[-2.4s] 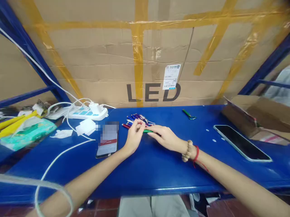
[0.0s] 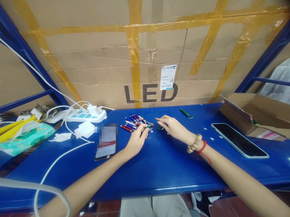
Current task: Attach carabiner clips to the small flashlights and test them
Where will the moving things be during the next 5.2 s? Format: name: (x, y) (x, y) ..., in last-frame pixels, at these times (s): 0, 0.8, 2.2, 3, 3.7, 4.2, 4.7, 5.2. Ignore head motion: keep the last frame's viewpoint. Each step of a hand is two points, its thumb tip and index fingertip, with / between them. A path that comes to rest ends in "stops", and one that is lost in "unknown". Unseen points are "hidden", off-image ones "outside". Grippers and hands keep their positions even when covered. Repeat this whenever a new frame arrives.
silver button battery: hidden hidden (150, 135) (150, 135) (150, 135) (149, 135) (147, 129) hidden
left hand: (149, 129)/(150, 131) (151, 129)/(154, 131) (148, 130)/(149, 129) (150, 131)/(151, 127) (148, 130)/(150, 128) (145, 127)/(146, 127) (148, 130)/(150, 128) (146, 128)/(146, 126)
right hand: (158, 122)/(155, 125) (156, 125)/(155, 127) (152, 135)/(151, 135) (151, 127)/(149, 127) (150, 131)/(148, 130) (149, 136)/(150, 136) (150, 130)/(148, 130) (152, 128)/(153, 126)

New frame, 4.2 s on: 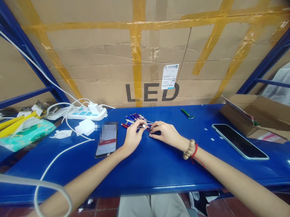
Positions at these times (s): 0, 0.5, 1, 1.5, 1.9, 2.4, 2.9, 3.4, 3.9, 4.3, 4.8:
small green flashlight: (142, 127) (144, 128) (142, 126) (143, 128) (144, 129) (143, 128) (143, 128) (141, 127) (138, 126) (137, 124) (136, 121)
silver button battery: (150, 134) (148, 127) hidden hidden hidden (156, 139) (156, 139) (147, 138) hidden hidden hidden
left hand: (145, 126)/(147, 125) (148, 129)/(151, 127) (146, 127)/(147, 125) (148, 128)/(149, 127) (150, 130)/(151, 129) (147, 129)/(148, 126) (148, 129)/(148, 126) (147, 128)/(146, 125) (144, 125)/(143, 123) (142, 122)/(140, 121) (142, 120)/(141, 117)
right hand: (150, 135)/(150, 135) (151, 128)/(149, 129) (153, 127)/(154, 125) (155, 127)/(155, 127) (149, 130)/(149, 130) (150, 131)/(150, 128) (154, 140)/(152, 137) (149, 141)/(145, 136) (140, 143)/(139, 139) (139, 144)/(136, 139) (136, 148)/(134, 144)

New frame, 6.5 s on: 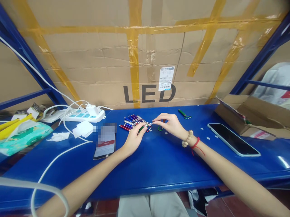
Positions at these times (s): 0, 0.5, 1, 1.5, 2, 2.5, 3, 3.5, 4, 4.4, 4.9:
small green flashlight: (142, 128) (144, 133) (146, 133) (146, 135) (144, 130) (146, 131) (144, 136) (142, 131) (140, 130) (144, 134) (142, 133)
left hand: (147, 127)/(149, 125) (147, 133)/(152, 131) (150, 132)/(153, 130) (148, 134)/(153, 132) (148, 130)/(151, 127) (152, 131)/(152, 133) (150, 134)/(146, 138) (149, 130)/(146, 130) (148, 127)/(148, 127) (151, 133)/(147, 135) (148, 134)/(146, 135)
right hand: (153, 122)/(152, 123) (148, 131)/(150, 131) (150, 127)/(152, 130) (149, 133)/(154, 135) (148, 130)/(154, 133) (154, 131)/(152, 131) (150, 131)/(152, 133) (148, 126)/(151, 130) (151, 129)/(148, 126) (152, 130)/(152, 132) (149, 131)/(151, 133)

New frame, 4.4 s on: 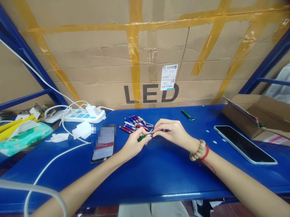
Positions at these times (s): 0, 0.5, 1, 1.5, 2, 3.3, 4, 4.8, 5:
small green flashlight: (144, 137) (142, 136) (143, 134) (147, 135) (144, 136) (140, 130) (134, 127) (136, 126) (137, 126)
left hand: (151, 136)/(147, 138) (148, 136)/(146, 137) (150, 134)/(149, 133) (151, 133)/(155, 137) (151, 136)/(155, 136) (149, 127)/(147, 126) (143, 125)/(139, 122) unknown
right hand: (153, 133)/(153, 135) (149, 133)/(151, 136) (151, 131)/(152, 130) (153, 130)/(153, 133) (151, 132)/(153, 136) (161, 115)/(160, 116) (150, 141)/(168, 142) (142, 132)/(159, 136) (155, 127)/(155, 125)

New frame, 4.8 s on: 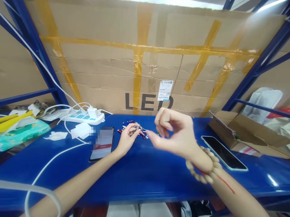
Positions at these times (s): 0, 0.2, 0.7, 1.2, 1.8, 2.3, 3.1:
small green flashlight: (135, 130) (136, 130) (145, 143) (145, 144) (145, 141) (144, 143) (145, 146)
right hand: (144, 132)/(156, 137) (151, 132)/(151, 130) (155, 134)/(153, 134) (154, 138)/(148, 134) (152, 139)/(152, 136) (152, 140)/(150, 134) (150, 144)/(152, 147)

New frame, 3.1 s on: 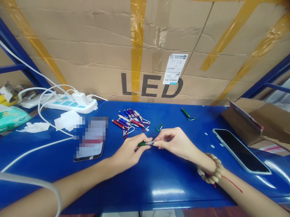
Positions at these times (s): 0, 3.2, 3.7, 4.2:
small green flashlight: (145, 143) (141, 132) (142, 137) (140, 137)
left hand: (149, 145)/(150, 146) (146, 134)/(142, 127) (147, 136)/(149, 133) (146, 137)/(146, 133)
right hand: (151, 143)/(153, 144) (260, 111)/(264, 108) unknown

